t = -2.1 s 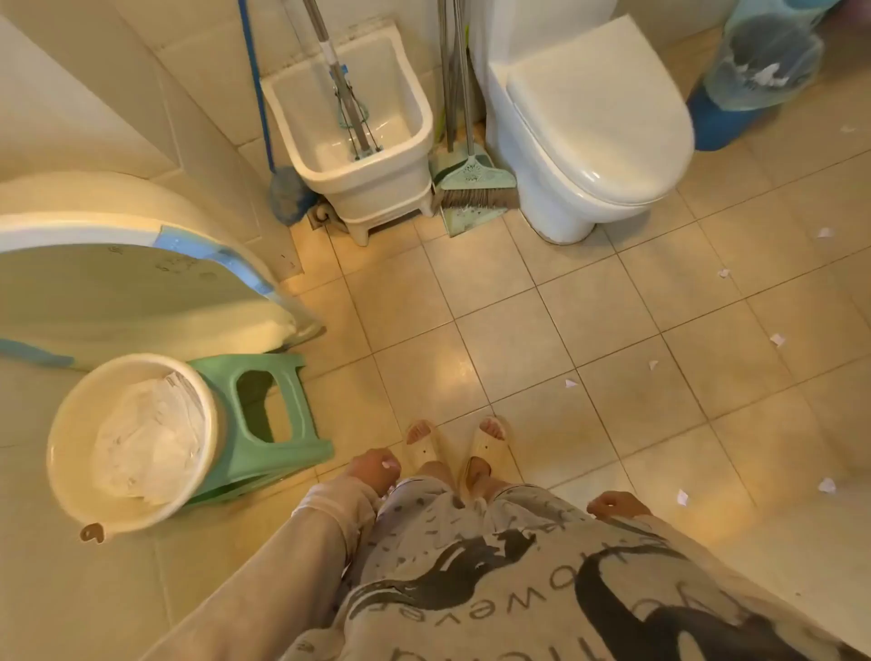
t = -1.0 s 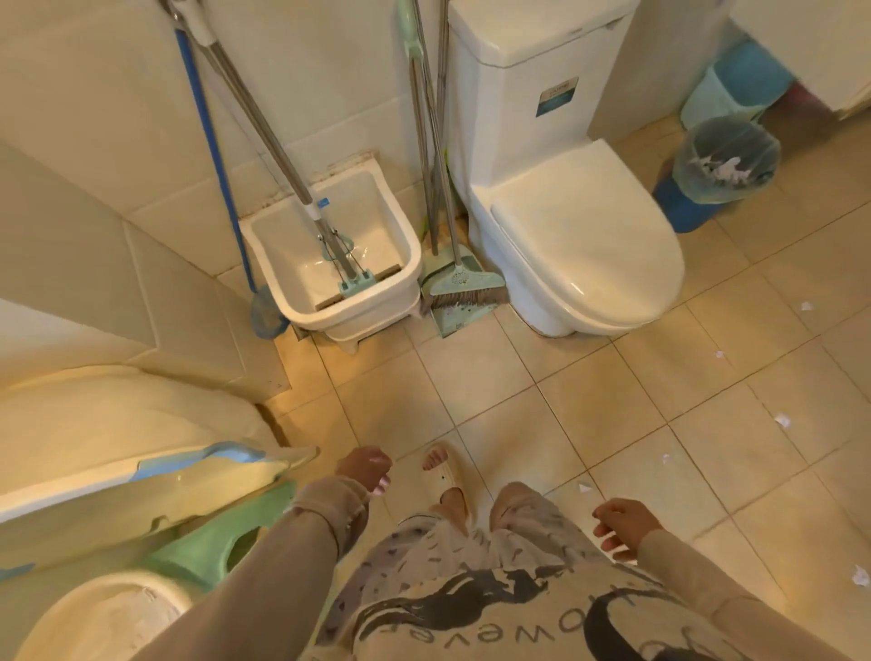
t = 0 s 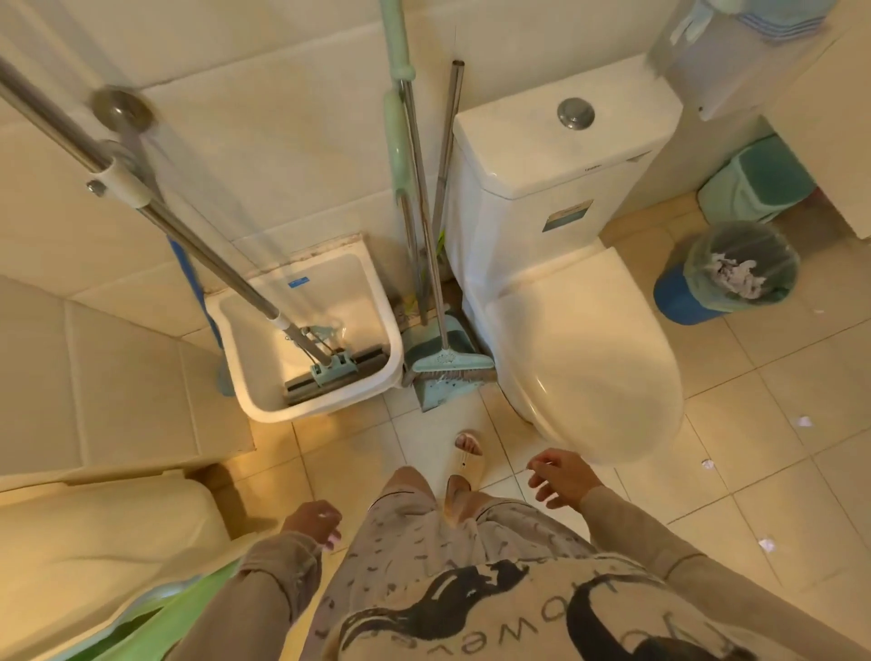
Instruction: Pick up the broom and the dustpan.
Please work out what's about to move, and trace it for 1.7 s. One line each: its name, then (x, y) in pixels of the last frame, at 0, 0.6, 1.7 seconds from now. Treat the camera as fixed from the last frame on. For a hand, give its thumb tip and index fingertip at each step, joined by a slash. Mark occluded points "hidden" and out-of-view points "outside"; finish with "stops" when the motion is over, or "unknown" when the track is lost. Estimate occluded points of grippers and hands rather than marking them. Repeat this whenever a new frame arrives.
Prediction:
green broom with metal handle: (427, 232) (427, 232) (415, 177)
green long-handled dustpan: (442, 365) (442, 365) (414, 294)
left hand: (331, 517)/(339, 521) (346, 385)/(356, 390) (383, 179)/(413, 148)
right hand: (533, 464)/(527, 469) (511, 422)/(508, 426) (419, 94)/(402, 138)

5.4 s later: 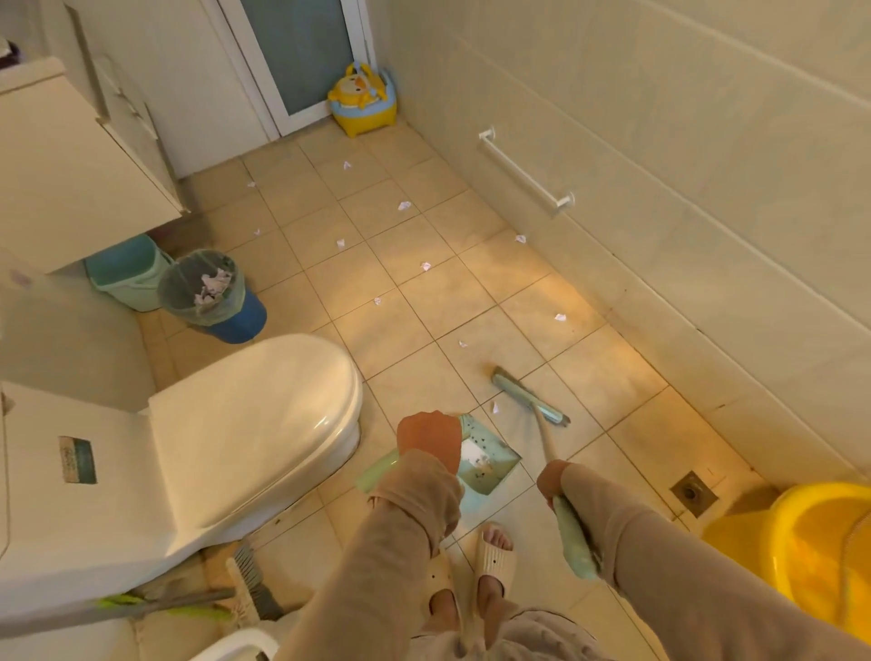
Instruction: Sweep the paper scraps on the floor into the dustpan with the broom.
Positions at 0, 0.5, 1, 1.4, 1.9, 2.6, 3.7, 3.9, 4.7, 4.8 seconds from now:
green broom with metal handle: (547, 447) (561, 479) (531, 503) (537, 430) (551, 296) (550, 313) (545, 349) (543, 356) (623, 300) (636, 283)
green long-handled dustpan: (480, 457) (478, 484) (470, 476) (446, 450) (451, 341) (460, 305) (449, 338) (450, 340) (514, 297) (533, 282)
left hand: (438, 432)/(437, 432) (441, 421)/(441, 419) (434, 422)/(436, 419) (391, 389)/(390, 381) (407, 306)/(397, 304) (407, 283)/(398, 283) (397, 302)/(392, 300) (400, 299)/(397, 299) (479, 255)/(472, 253) (494, 247)/(484, 246)
right hand: (538, 487)/(533, 474) (594, 514)/(602, 522) (542, 543)/(536, 551) (568, 462)/(569, 458) (571, 320)/(572, 312) (579, 339)/(579, 345) unknown

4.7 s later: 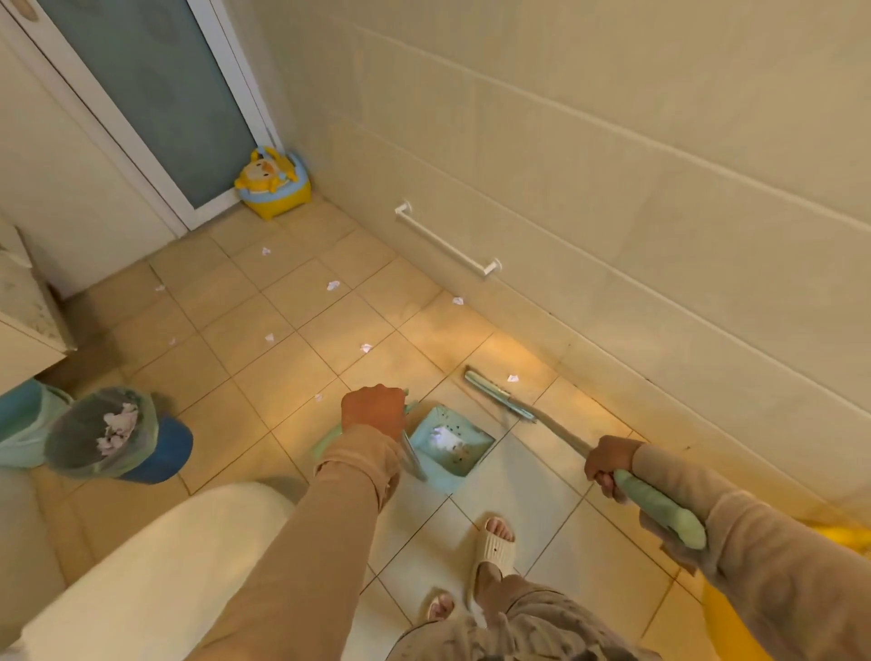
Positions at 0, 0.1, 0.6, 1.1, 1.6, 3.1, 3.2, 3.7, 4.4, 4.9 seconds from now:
green broom with metal handle: (570, 439) (580, 413) (585, 364) (572, 388) (579, 385) (465, 225) (465, 216) (480, 215) (480, 224) (488, 231)
green long-handled dustpan: (450, 447) (469, 422) (494, 352) (485, 335) (483, 343) (410, 252) (410, 247) (412, 235) (414, 239) (411, 244)
left hand: (401, 407)/(394, 399) (417, 391)/(406, 386) (455, 325)/(455, 330) (458, 290)/(454, 288) (448, 310)/(445, 316) (375, 227)/(374, 229) (375, 220)/(374, 223) stops
right hand: (599, 480)/(600, 482) (600, 451)/(605, 454) (591, 389)/(598, 393) (591, 417)/(592, 424) (605, 429)/(607, 416) (473, 249)/(473, 237) (468, 240)/(469, 231) (499, 234)/(497, 223) (496, 242)/(495, 234) (514, 248)/(516, 230)

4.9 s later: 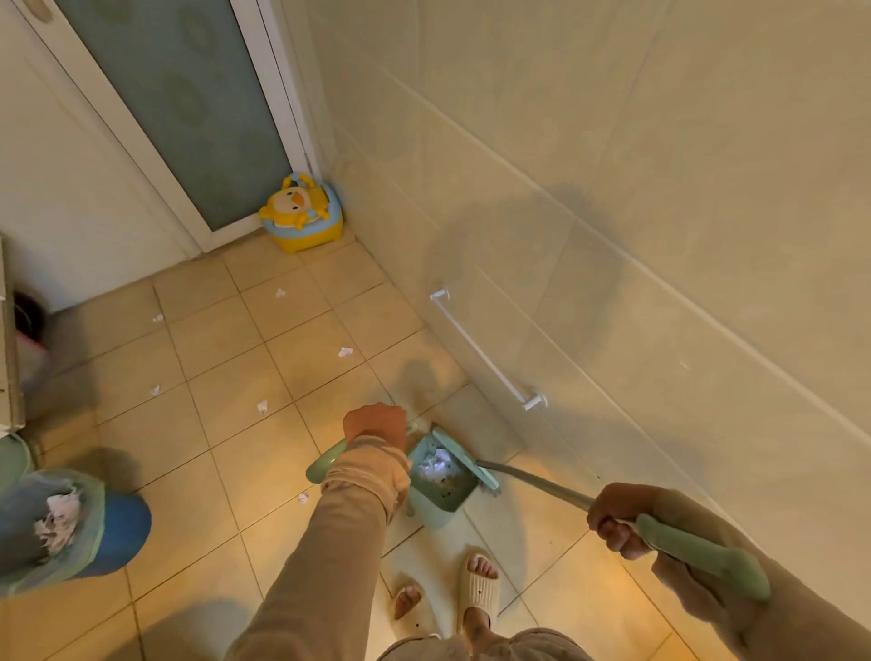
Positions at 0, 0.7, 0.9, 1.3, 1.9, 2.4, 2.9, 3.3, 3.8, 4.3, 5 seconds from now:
green broom with metal handle: (561, 492) (466, 415) (443, 380) (426, 345) (443, 360) (389, 364) (329, 424) (370, 430) (376, 435) (398, 458) (366, 489)
green long-handled dustpan: (442, 478) (400, 471) (399, 450) (397, 440) (406, 446) (381, 482) (332, 541) (334, 558) (351, 573) (351, 580) (341, 584)
left hand: (393, 426)/(389, 417) (326, 488)/(313, 489) (326, 480)/(307, 485) (352, 470)/(340, 479) (355, 463)/(345, 473) (315, 551)/(293, 569) (269, 604)/(257, 616) (265, 620)/(249, 632) (276, 630)/(254, 635) (270, 642)/(256, 647) (273, 656)/outside
right hand: (597, 533)/(611, 531) (502, 437)/(503, 431) (474, 393)/(476, 389) (440, 351)/(448, 349) (461, 353)/(465, 337) (414, 354)/(417, 347) (351, 421)/(352, 412) (391, 417)/(393, 408) (411, 430)/(412, 430) (429, 434)/(432, 434) (404, 467)/(416, 469)

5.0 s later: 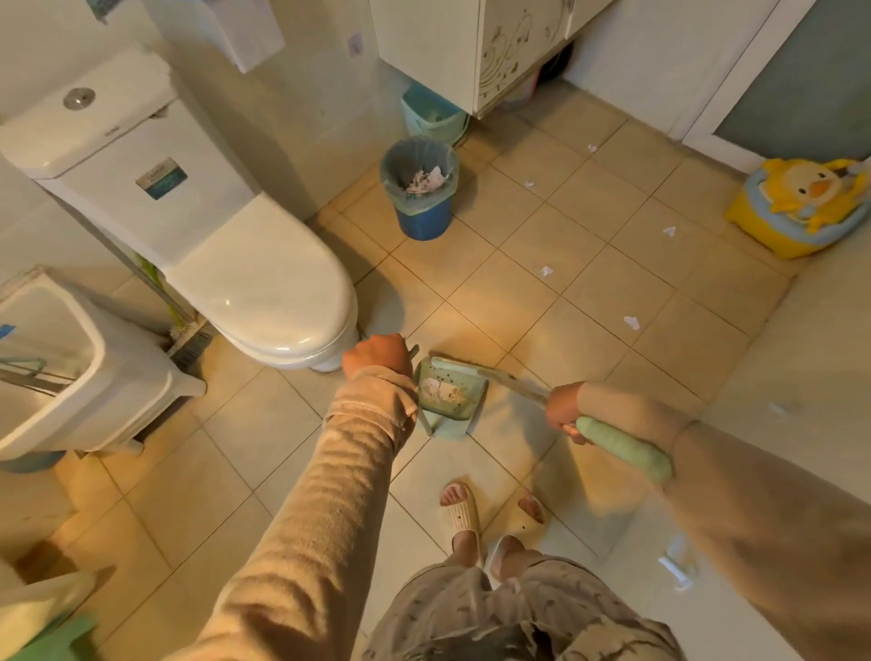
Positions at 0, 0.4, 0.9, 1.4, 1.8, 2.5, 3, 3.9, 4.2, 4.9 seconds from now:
green broom with metal handle: (531, 391) (586, 395) (675, 409) (798, 336) (852, 287) (849, 280) (805, 240) (740, 138) (720, 166) (737, 165)
green long-handled dustpan: (449, 395) (458, 389) (529, 360) (656, 311) (710, 266) (700, 255) (669, 241) (638, 197) (632, 194) (618, 198)
left hand: (396, 359)/(387, 352) (405, 352)/(395, 338) (491, 316)/(484, 302) (614, 257)/(602, 246) (682, 215)/(670, 206) (692, 193)/(678, 193) (612, 194)/(597, 189) (588, 186)/(571, 184) (586, 179)/(569, 177) (571, 169)/(554, 162)
right hand: (562, 424)/(568, 438) (619, 428)/(621, 428) (691, 454)/(703, 451) (809, 385)/(826, 376) (856, 325)/outside outside (821, 274)/(849, 261) (758, 165)/(777, 150) (735, 192)/(747, 181) (758, 181)/(785, 158)

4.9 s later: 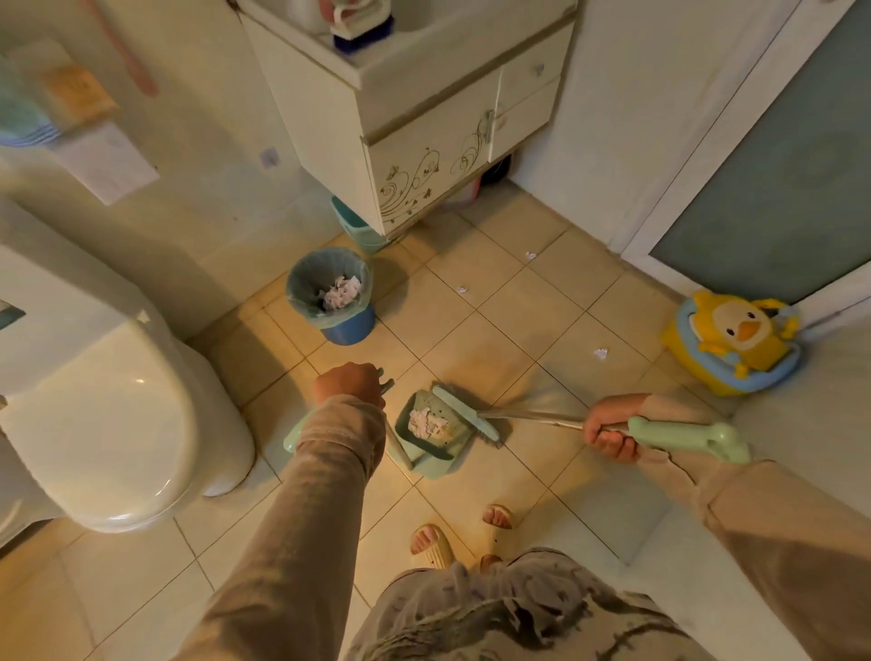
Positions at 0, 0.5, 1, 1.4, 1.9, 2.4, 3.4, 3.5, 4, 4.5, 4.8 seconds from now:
green broom with metal handle: (558, 421) (611, 432) (746, 394) (814, 353) (776, 321) (783, 345) (672, 255) (656, 244) (616, 182) (589, 223) (619, 217)
green long-handled dustpan: (434, 432) (460, 416) (588, 370) (647, 335) (647, 311) (638, 310) (563, 277) (555, 269) (549, 230) stops
white paper scrap: (463, 289) (463, 289) (463, 289) (463, 289) (463, 289) (463, 289) (463, 289) (463, 289) (463, 289) (520, 212) hidden
left hand: (375, 398)/(366, 380) (418, 364)/(409, 345) (539, 318)/(525, 308) (599, 289)/(586, 280) (614, 261)/(605, 254) (615, 262)/(604, 260) (514, 246)/(498, 245) (508, 241)/(491, 238) (497, 220)/(482, 220) (497, 209)/(483, 212) (496, 207)/(481, 207)
right hand: (585, 440)/(600, 437) (637, 455)/(656, 453) (769, 422)/(788, 421) (827, 387)/(860, 384) (770, 348)/(781, 340) (809, 371)/(832, 364) (687, 280)/(702, 271) (674, 266)/(687, 251) (638, 198)/(642, 188) (615, 229)/(610, 237) (652, 232)/(659, 239)

